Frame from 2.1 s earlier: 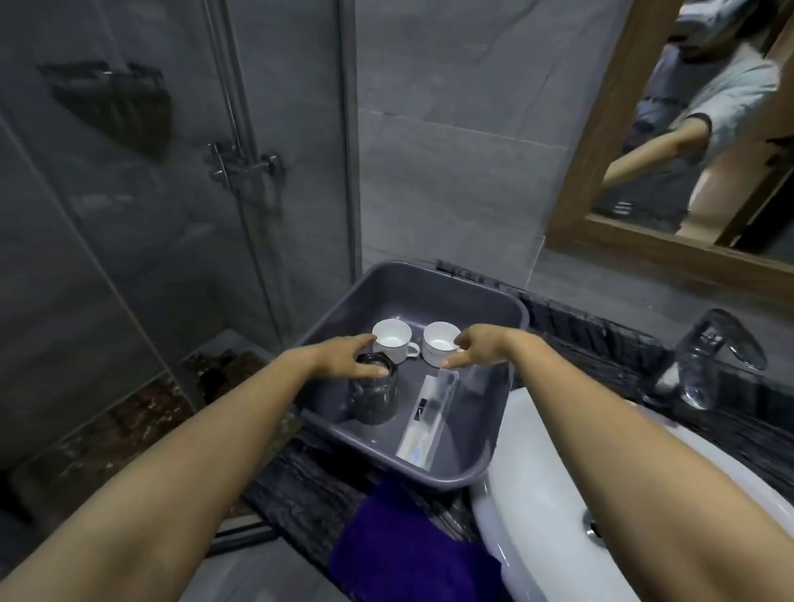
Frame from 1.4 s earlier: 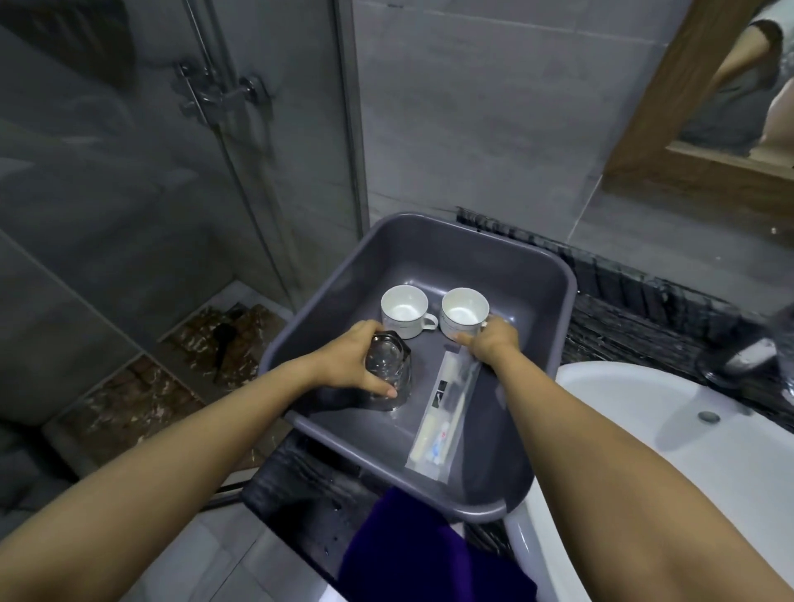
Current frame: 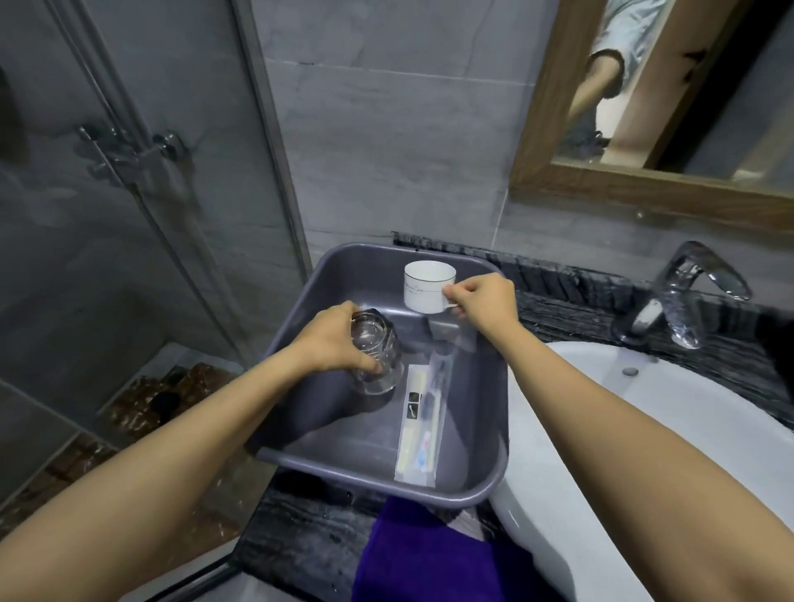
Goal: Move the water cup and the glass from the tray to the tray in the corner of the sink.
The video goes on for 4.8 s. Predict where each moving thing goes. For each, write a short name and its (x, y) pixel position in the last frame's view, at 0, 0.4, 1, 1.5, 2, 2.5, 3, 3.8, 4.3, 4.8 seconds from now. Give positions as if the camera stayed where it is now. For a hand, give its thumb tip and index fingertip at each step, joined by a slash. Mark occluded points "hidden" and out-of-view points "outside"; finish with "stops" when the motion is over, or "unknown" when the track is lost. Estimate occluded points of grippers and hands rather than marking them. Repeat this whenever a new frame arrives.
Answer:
clear faceted drinking glass: (375, 351) (458, 300) outside outside outside outside outside outside stops
white cup with handle: (429, 287) (532, 245) outside outside outside outside outside outside outside outside
left hand: (380, 371)/(365, 325) (464, 316)/(448, 265) (792, 369)/(763, 301) outside outside outside outside outside outside outside
right hand: (449, 288)/(453, 305) (563, 250)/(560, 263) outside outside outside outside outside outside outside outside

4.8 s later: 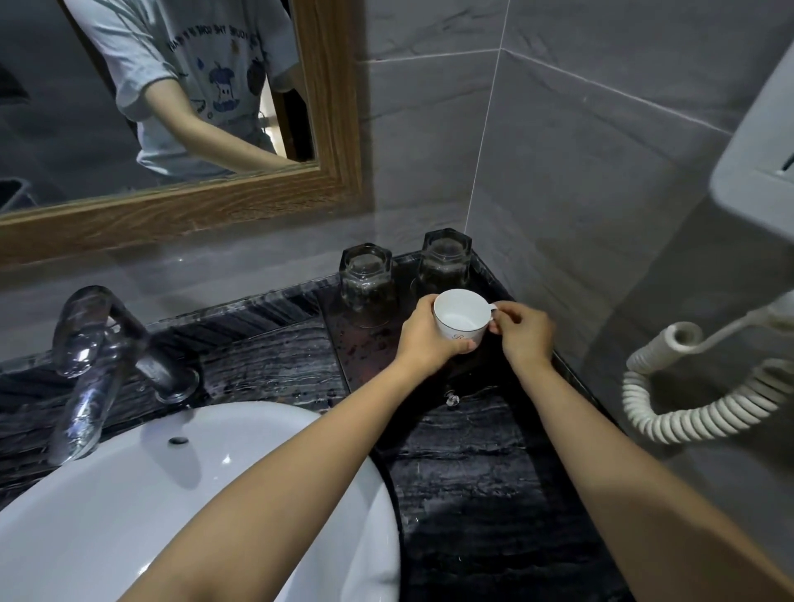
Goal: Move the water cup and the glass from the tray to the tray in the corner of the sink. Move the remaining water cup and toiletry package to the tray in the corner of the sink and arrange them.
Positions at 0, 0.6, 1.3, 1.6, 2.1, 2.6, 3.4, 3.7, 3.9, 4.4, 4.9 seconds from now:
left hand: (473, 346)/(441, 299) (479, 344)/(443, 299) (449, 354)/(422, 320) (369, 421)/(347, 406) (15, 592)/(44, 553) outside outside outside outside outside outside
right hand: (501, 314)/(491, 306) (507, 312)/(498, 305) (481, 353)/(510, 336) (418, 453)/(455, 423) (127, 579)/(168, 528) outside outside outside outside outside outside

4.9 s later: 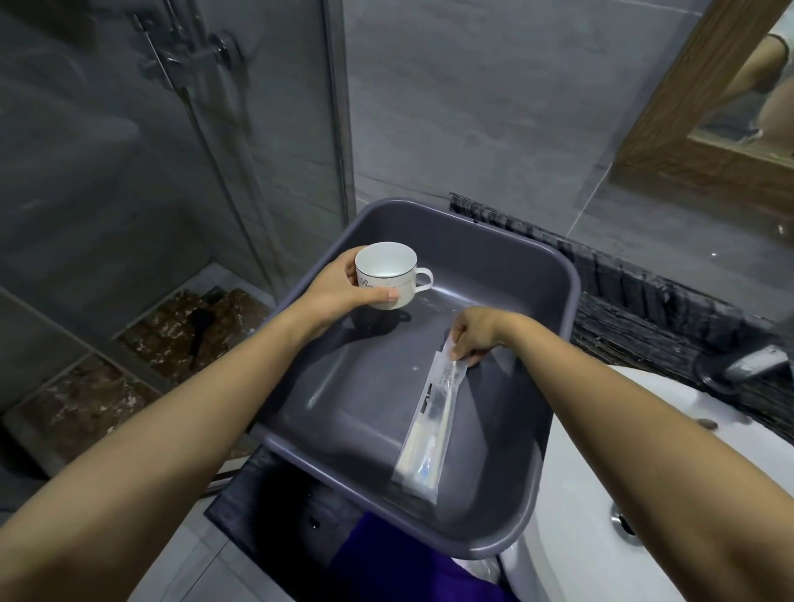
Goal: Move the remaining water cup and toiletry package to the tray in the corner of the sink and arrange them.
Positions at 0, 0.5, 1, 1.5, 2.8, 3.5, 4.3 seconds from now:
white cup with handle: (386, 274) (395, 273) (469, 211) outside outside outside outside
wrapped comb packet: (423, 416) (424, 417) (491, 334) outside outside outside outside
wrapped toothbrush packet: (440, 420) (439, 422) (510, 341) outside outside outside outside
left hand: (395, 298)/(384, 255) (405, 297)/(392, 250) (482, 246)/(468, 186) outside outside outside outside
right hand: (456, 356)/(458, 347) (451, 360)/(448, 358) (523, 276)/(525, 274) outside outside outside outside

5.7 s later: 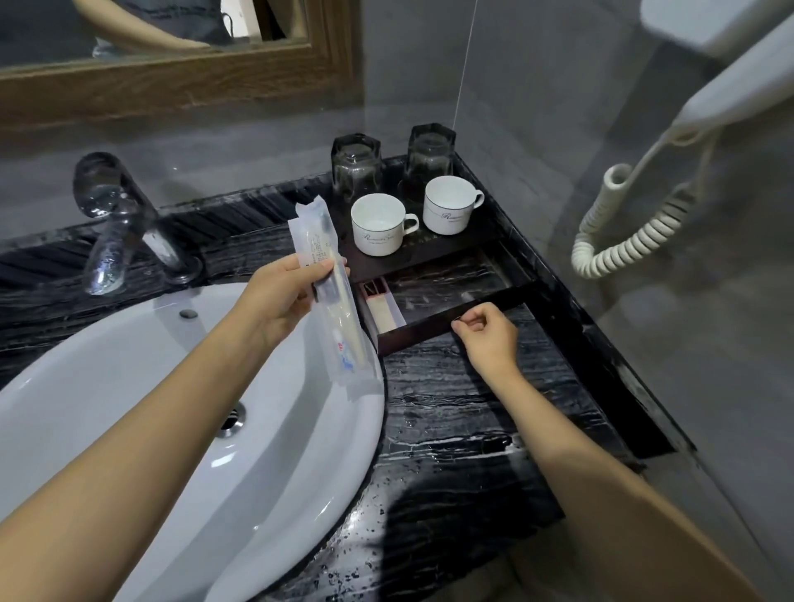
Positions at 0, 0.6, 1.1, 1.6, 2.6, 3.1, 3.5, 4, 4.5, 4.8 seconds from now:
wrapped comb packet: (333, 298) (391, 310) (414, 305) (394, 312) (369, 298) (347, 290) (371, 293) (408, 284) (457, 269) (460, 297)
wrapped toothbrush packet: (342, 293) (400, 308) (431, 303) (445, 279) (496, 313) (477, 293) (473, 295) (465, 275) stops
dark drawer with small knob: (449, 313) (473, 344) stops
left hand: (331, 264)/(341, 259) (393, 280)/(397, 273) (413, 274)/(424, 268) (384, 281)/(396, 275) (366, 271)/(376, 269) (341, 267)/(348, 261) (363, 274)/(370, 270) (401, 261)/(408, 257) (385, 237)/(384, 237) (383, 284)/(368, 257)
right hand: (454, 322)/(464, 323) (477, 359)/(489, 359) (421, 315)/(429, 335) (442, 295)/(445, 291) (490, 310)/(495, 307) (472, 291)/(483, 291) (484, 306)/(484, 299) (428, 291)/(429, 303) (461, 299)/(462, 298) (463, 316)/(468, 314)

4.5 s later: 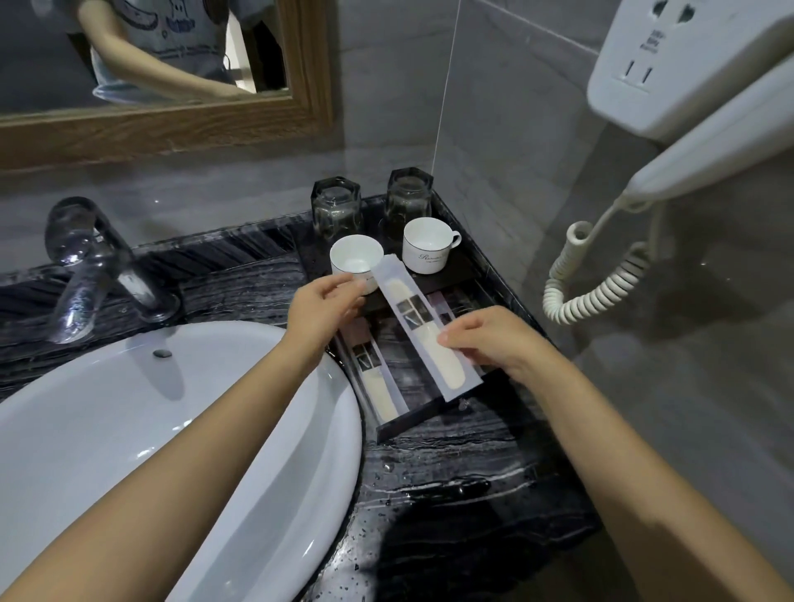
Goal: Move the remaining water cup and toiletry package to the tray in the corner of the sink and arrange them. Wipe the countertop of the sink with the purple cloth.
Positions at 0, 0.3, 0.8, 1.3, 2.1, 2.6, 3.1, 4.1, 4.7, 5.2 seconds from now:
wrapped comb packet: (424, 326) (431, 349) (407, 349) (407, 355) (411, 344) (411, 344) hidden hidden hidden hidden
dark drawer with small knob: (437, 397) (437, 397) (437, 397) (437, 397) (447, 379) (428, 335) (411, 313) stops
left hand: (362, 280)/(360, 279) (360, 324)/(346, 297) (367, 331)/(345, 294) (367, 334)/(344, 295) (372, 337)/(344, 297) (372, 340)/(344, 296) (373, 342)/(344, 295) (373, 347)/(345, 300) (304, 377)/(291, 338) (27, 558)/(55, 527)
right hand: (436, 342)/(437, 342) (440, 357)/(445, 355) (425, 363)/(429, 355) (439, 356)/(430, 350) (449, 388)/(456, 388) (424, 345)/(432, 342) (411, 321)/(418, 318) (407, 315)/(413, 313) (370, 368)/(395, 330) (133, 524)/(156, 473)

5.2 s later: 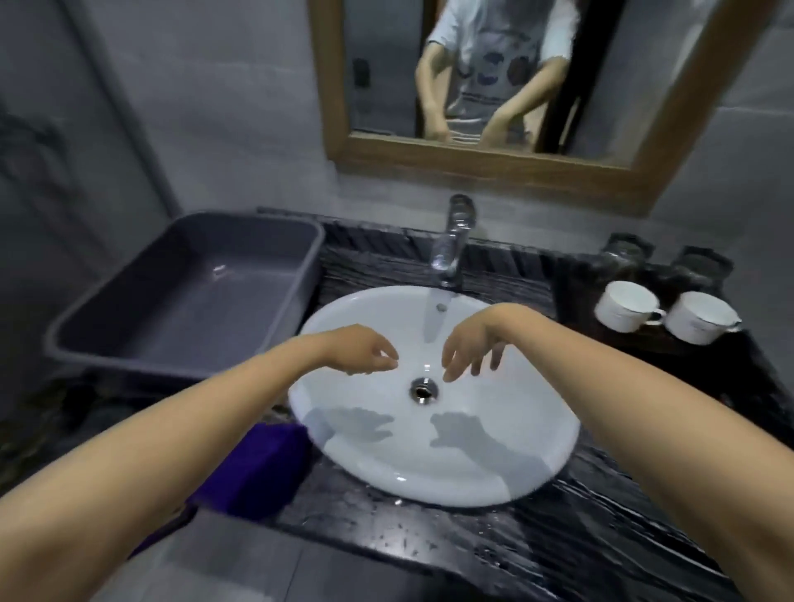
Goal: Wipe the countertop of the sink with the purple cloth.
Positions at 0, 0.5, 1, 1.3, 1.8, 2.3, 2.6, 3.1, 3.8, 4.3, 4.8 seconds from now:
purple cloth: (252, 469) (252, 469) (243, 472) (248, 462) (367, 388) (608, 442) (690, 493) (668, 467) (664, 439) (614, 423) (601, 417)
left hand: (396, 364)/(397, 361) (195, 467)/(207, 436) (198, 448)/(228, 410) (200, 448)/(216, 432) (332, 372)/(338, 360) (586, 420)/(597, 401) (675, 473)/(684, 456) (604, 401)/(603, 383) (593, 381)/(554, 351) (587, 382)/(553, 353) (588, 386)/(554, 351)
right hand: (445, 381)/(447, 366) (254, 447)/(277, 438) (251, 446)/(252, 429) (253, 443)/(253, 432) (405, 378)/(403, 372) (688, 440)/(675, 428) (779, 482)/(756, 467) (669, 465)/(661, 423) (645, 407)/(648, 382) (596, 399)/(590, 371) (586, 399)/(570, 373)

